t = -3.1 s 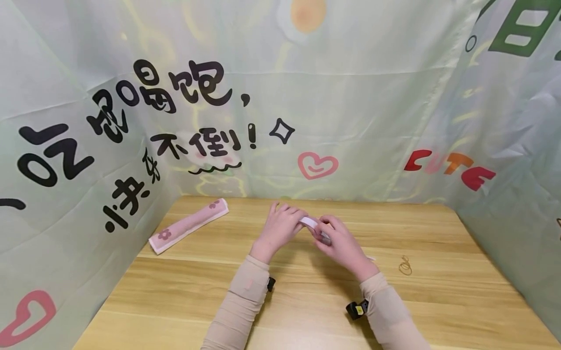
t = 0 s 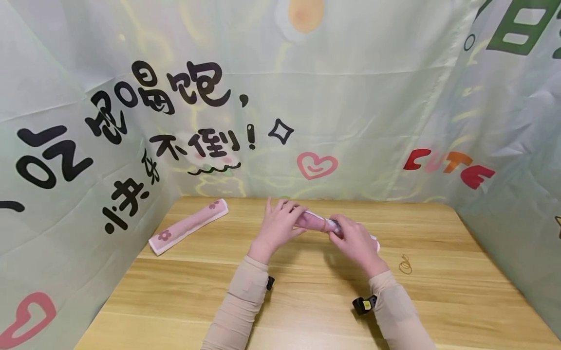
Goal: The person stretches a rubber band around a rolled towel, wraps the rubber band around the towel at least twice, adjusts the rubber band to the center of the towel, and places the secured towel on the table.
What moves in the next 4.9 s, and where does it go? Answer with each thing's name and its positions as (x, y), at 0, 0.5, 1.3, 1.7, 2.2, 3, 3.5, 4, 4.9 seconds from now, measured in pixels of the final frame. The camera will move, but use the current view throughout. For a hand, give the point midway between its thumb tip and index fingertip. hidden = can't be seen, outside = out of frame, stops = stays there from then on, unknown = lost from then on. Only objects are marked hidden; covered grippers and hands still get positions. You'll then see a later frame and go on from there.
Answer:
left hand: (311, 220) (316, 222) (320, 226) (318, 222) (315, 223) (314, 224) (321, 222) (319, 225) (318, 229)
right hand: (335, 227) (336, 229) (336, 222) (337, 221) (330, 224) (332, 224) (336, 224) (331, 227) (331, 238)

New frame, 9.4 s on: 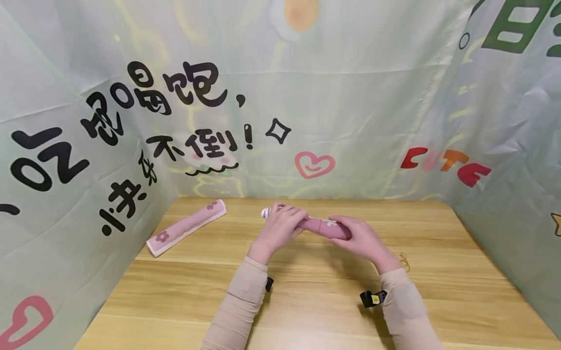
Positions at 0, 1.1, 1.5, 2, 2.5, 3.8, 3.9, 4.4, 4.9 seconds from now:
dark pink rolled towel: (318, 227) (315, 220) (316, 212) (320, 207) (321, 209) (321, 214) stops
tan rubber band: (320, 227) (318, 220) (318, 212) (324, 207) (325, 209) (324, 214) stops
left hand: (311, 224) (301, 217) (302, 210) (308, 206) (309, 209) (312, 211) (311, 210) (299, 205) (282, 208)
right hand: (334, 230) (341, 223) (341, 214) (344, 208) (345, 210) (342, 212) (342, 211) (349, 215) (359, 224)

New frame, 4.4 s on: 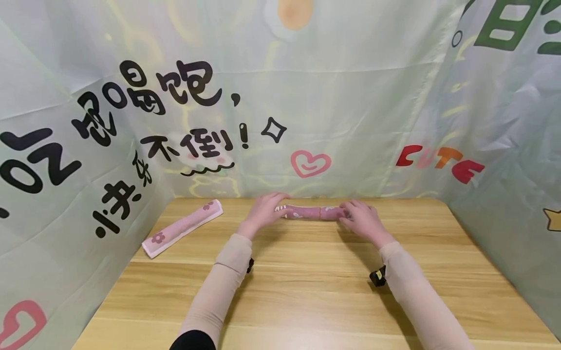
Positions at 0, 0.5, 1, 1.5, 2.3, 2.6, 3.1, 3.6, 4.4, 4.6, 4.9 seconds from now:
light pink flowered rolled towel: (182, 228) (182, 228) (182, 228) (182, 228) (182, 228) (182, 228) (183, 228) (182, 227) (190, 219) (192, 217) (197, 216)
left hand: (296, 204) (279, 208) (258, 211) (236, 208) (221, 207) (217, 207) (206, 210) (206, 215) (208, 203) stops
right hand: (345, 214) (355, 222) (373, 233) (397, 238) (409, 248) (408, 252) (407, 255) (406, 258) (408, 257) (407, 254) (407, 249)

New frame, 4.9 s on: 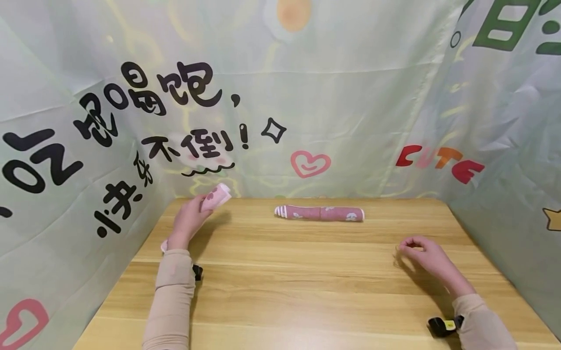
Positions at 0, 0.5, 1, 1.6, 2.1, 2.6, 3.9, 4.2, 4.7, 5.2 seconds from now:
light pink flowered rolled towel: (197, 216) (209, 212) (225, 212) (251, 214) (268, 217) (279, 217) (299, 227) (302, 231) stops
tan rubber band: (398, 255) (396, 249) (390, 245) (374, 235) (365, 232) (348, 226) (339, 217) (335, 217) (332, 219) (326, 224)
left hand: (212, 203) (225, 200) (242, 202) (269, 205) (287, 209) (297, 209) (319, 222) (323, 228) (327, 232) (330, 227)
right hand: (406, 249) (404, 240) (400, 234) (389, 227) (371, 221) (346, 219) (337, 210) (337, 215) (332, 222) (329, 223)

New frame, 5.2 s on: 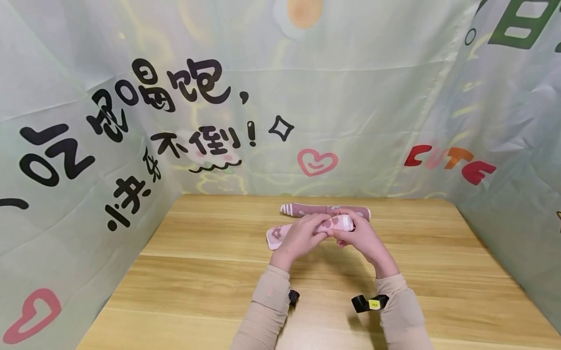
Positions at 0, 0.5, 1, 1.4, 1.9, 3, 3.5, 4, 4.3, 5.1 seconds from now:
light pink flowered rolled towel: (310, 230) (308, 225) (301, 221) (301, 221) (300, 219) (301, 225) (302, 227) (305, 226) (303, 224) (315, 225)
tan rubber band: (332, 223) (330, 222) (323, 225) (321, 226) (325, 219) (328, 214) (324, 223) (324, 221) (322, 217) (316, 210)
left hand: (336, 226) (330, 217) (323, 210) (323, 209) (319, 207) (328, 216) (331, 222) (332, 219) (326, 215) (321, 202)
right hand: (336, 223) (338, 232) (332, 242) (337, 235) (356, 220) (336, 211) (331, 222) (335, 220) (338, 218) (323, 226)

